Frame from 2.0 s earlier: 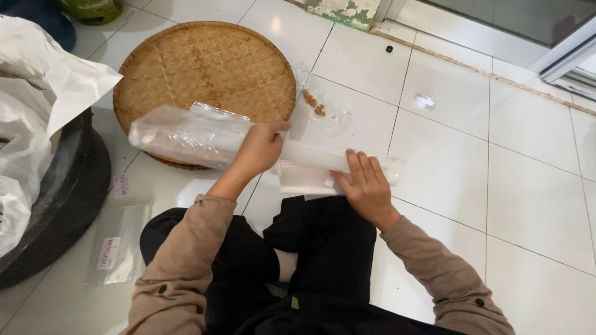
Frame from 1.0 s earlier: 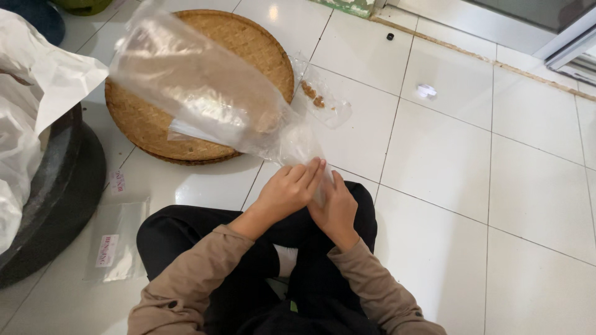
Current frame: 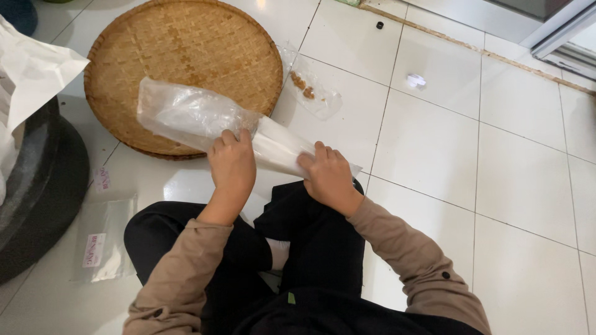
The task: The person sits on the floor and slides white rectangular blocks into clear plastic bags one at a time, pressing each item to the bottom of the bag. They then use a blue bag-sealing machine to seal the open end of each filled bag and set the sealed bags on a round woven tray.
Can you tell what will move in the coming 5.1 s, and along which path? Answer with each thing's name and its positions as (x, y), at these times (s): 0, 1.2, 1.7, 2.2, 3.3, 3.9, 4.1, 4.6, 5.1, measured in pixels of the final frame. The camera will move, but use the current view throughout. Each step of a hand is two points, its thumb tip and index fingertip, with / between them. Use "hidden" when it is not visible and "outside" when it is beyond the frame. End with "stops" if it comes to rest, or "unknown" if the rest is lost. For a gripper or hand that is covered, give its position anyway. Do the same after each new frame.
long clear plastic bag with a white stack of plastic sheets: (261, 138) (255, 124) (306, 137) (324, 107) (265, 124) (255, 126) (253, 125) (259, 119) (266, 117)
left hand: (242, 148)/(243, 143) (281, 148)/(274, 132) (253, 128)/(214, 137) (253, 82)/(244, 60) (215, 120)/(216, 109) (220, 112)/(218, 94) (218, 119)/(221, 109) (242, 124)/(250, 103) (230, 115)/(237, 92)
right hand: (310, 177)/(302, 158) (311, 170)/(303, 148) (306, 178)/(314, 164) (316, 131)/(319, 125) (277, 164)/(279, 151) (271, 169)/(274, 151) (270, 169)/(274, 148) (272, 165)/(278, 150) (277, 161)/(289, 143)

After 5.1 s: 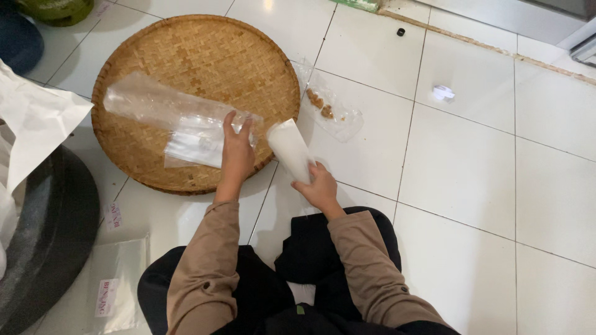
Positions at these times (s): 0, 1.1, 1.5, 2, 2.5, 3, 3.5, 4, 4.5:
long clear plastic bag with a white stack of plastic sheets: (281, 140) (273, 139) (260, 146) (269, 134) (269, 142) (273, 126) (276, 119) (270, 120) (262, 136)
left hand: (244, 139)/(251, 116) (258, 143)/(263, 119) (266, 141)/(271, 137) (271, 145)/(277, 126) (259, 137)/(260, 123) (282, 157)/(291, 146) (290, 157)/(262, 140) (279, 143)/(261, 122) (253, 146)/(241, 121)
right hand: (294, 185)/(306, 165) (300, 189)/(299, 166) (299, 192)/(296, 168) (289, 187)/(294, 169) (300, 179)/(293, 160) (297, 180)/(301, 156) (295, 174)/(304, 159) (287, 183)/(291, 168) (280, 198)/(279, 181)

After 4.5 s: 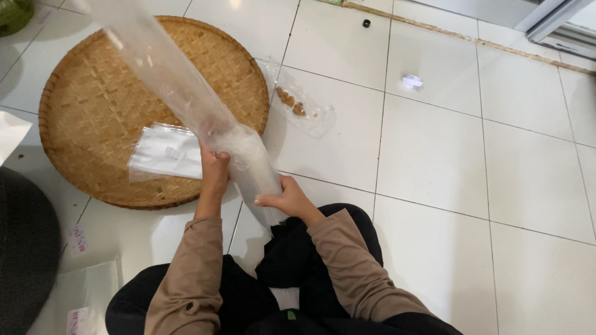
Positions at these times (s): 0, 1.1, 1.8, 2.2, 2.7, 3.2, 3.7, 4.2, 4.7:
long clear plastic bag with a white stack of plastic sheets: (233, 140) (257, 155) (229, 119) (241, 113) (239, 113) (240, 114) (237, 111) stops
left hand: (224, 152)/(210, 126) (262, 164)/(241, 150) (235, 144)/(208, 130) (227, 134)/(213, 117) (244, 141)/(227, 119) (244, 139)/(225, 127) (234, 134)/(218, 122) (255, 144)/(218, 118) (249, 136)/(216, 122)
right hand: (258, 202)/(256, 185) (282, 182)/(281, 163) (278, 175)/(281, 156) (296, 166)/(301, 154) (285, 173)/(285, 160) (283, 175)/(288, 159) (282, 176)/(286, 161) (286, 182)/(286, 166) (286, 179)/(284, 166)

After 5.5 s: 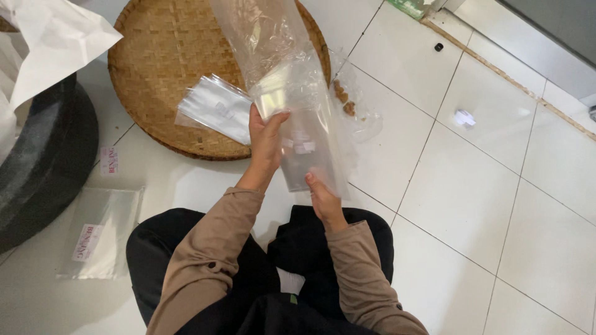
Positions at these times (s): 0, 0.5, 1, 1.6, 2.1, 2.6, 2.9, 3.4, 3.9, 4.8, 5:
long clear plastic bag with a white stack of plastic sheets: (289, 98) (279, 93) (297, 94) (296, 94) (305, 90) (314, 89) (276, 93) (299, 91) (294, 87) (272, 96) (263, 110)
left hand: (285, 113)/(271, 94) (257, 100)/(259, 93) (272, 119)/(277, 98) (278, 111)/(280, 98) (289, 118)/(287, 100) (283, 117)/(286, 98) (270, 106)/(260, 93) (292, 124)/(292, 109) (287, 125)/(288, 108) (253, 104)/(274, 99) (228, 108)/(257, 92)
right hand: (309, 177)/(313, 163) (299, 175)/(303, 160) (315, 174)/(316, 158) (316, 168)/(319, 155) (322, 166)/(326, 154) (331, 167)/(334, 158) (309, 171)/(314, 162) (320, 169)/(324, 154) (320, 168)/(318, 157) (303, 166)/(309, 152) (302, 162)/(299, 150)

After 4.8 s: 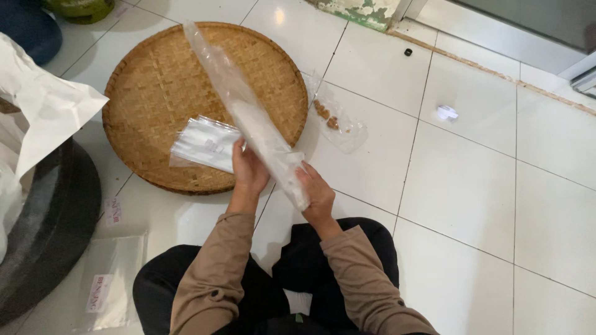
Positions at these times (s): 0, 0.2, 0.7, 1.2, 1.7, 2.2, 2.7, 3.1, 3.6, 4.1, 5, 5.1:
long clear plastic bag with a white stack of plastic sheets: (256, 126) (250, 140) (254, 133) (281, 132) (249, 129) (234, 141) (236, 144) (235, 144) (249, 145) (247, 145) (239, 144) (235, 142)
left hand: (240, 135)/(261, 127) (218, 143)/(244, 124) (230, 145)/(251, 125) (278, 141)/(288, 135) (252, 150)/(268, 139) (251, 160)/(259, 150) (250, 164)/(262, 151) (253, 164)/(272, 146) (263, 167)/(283, 148) (256, 166)/(278, 144) (251, 164)/(270, 145) (245, 163)/(262, 144)
right hand: (296, 186)/(299, 171) (295, 182)/(289, 171) (324, 173)/(314, 153) (330, 168)/(335, 148) (294, 188)/(300, 174) (297, 189)/(304, 172) (305, 186)/(308, 173) (305, 186)/(311, 178) (308, 186)/(324, 182) (304, 191)/(305, 183) (323, 178)/(321, 173) (322, 177)/(325, 171)

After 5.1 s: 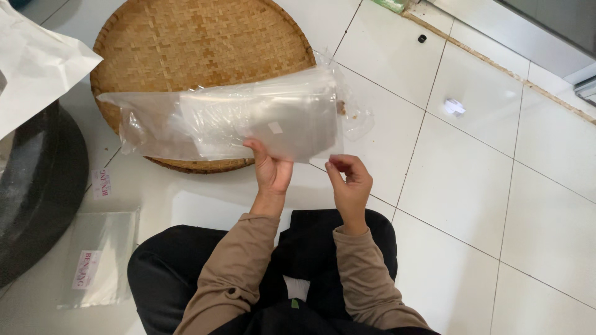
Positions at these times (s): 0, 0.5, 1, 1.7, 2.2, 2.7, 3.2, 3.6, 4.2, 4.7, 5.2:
long clear plastic bag with a white stack of plastic sheets: (237, 119) (258, 114) (248, 103) (289, 101) (264, 121) (235, 97) (241, 95) (263, 96) (253, 117) (265, 142) (304, 144)
left hand: (247, 142)/(265, 123) (263, 139)/(284, 121) (279, 146)/(285, 126) (282, 143)/(304, 127) (259, 120)/(261, 113) (249, 127)/(240, 110) (251, 126)/(247, 108) (285, 139)/(277, 116) (270, 134)/(276, 122) (262, 133)/(265, 129) (288, 150)/(303, 148)
right hand: (327, 163)/(330, 158) (375, 168)/(371, 133) (327, 203)/(341, 164) (330, 181)/(331, 173) (297, 173)/(285, 166) (315, 175)/(319, 142) (299, 178)/(307, 159) (317, 177)/(322, 164) (292, 188)/(303, 174) (295, 179)/(278, 167) (325, 185)/(307, 154)

